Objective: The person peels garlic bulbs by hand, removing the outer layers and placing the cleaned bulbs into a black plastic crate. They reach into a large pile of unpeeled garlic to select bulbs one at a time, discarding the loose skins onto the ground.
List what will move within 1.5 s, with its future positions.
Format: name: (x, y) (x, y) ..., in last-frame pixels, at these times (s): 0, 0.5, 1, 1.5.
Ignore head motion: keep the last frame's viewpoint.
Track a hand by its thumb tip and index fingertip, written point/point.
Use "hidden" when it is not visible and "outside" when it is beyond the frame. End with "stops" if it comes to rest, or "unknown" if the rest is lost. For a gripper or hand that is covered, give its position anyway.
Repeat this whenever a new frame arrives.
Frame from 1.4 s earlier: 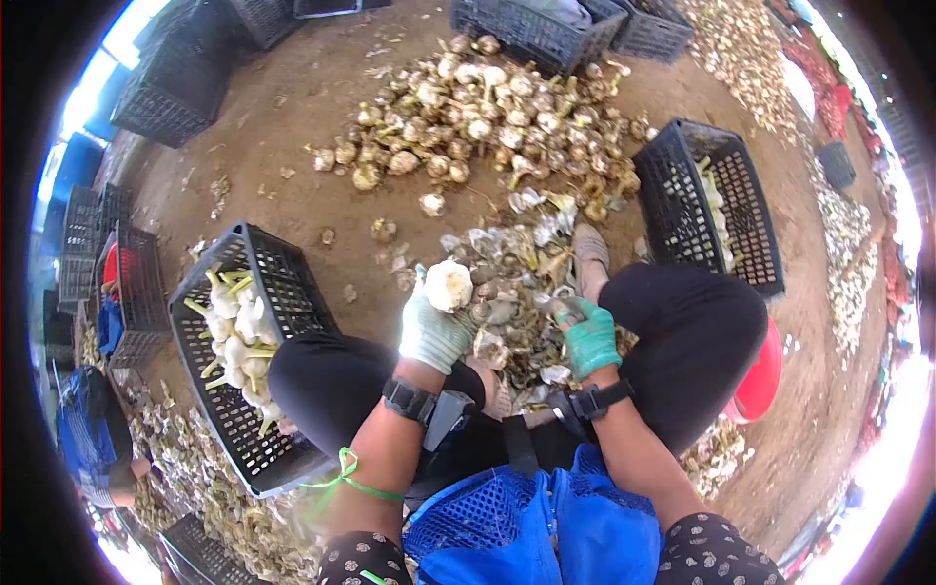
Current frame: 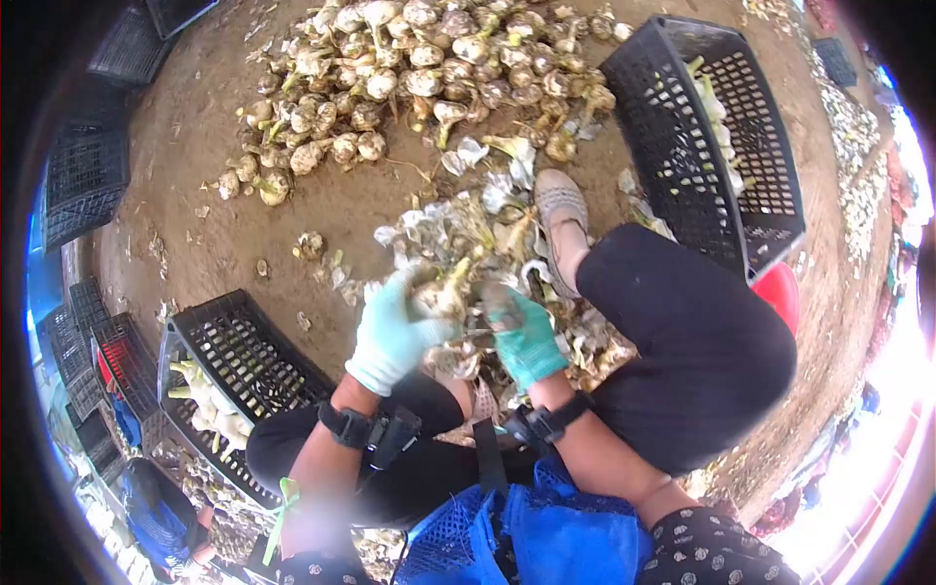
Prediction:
garlic bulb with dirty skin and stem: (440, 297) (456, 402) (452, 398) (446, 406)
left hand: (450, 328)/(429, 273) (464, 430)/(450, 374) (451, 435)/(451, 378) (421, 436)/(435, 383)
right hand: (488, 301)/(482, 295) (481, 378)/(488, 371) (482, 384)/(493, 370) (480, 391)/(489, 377)

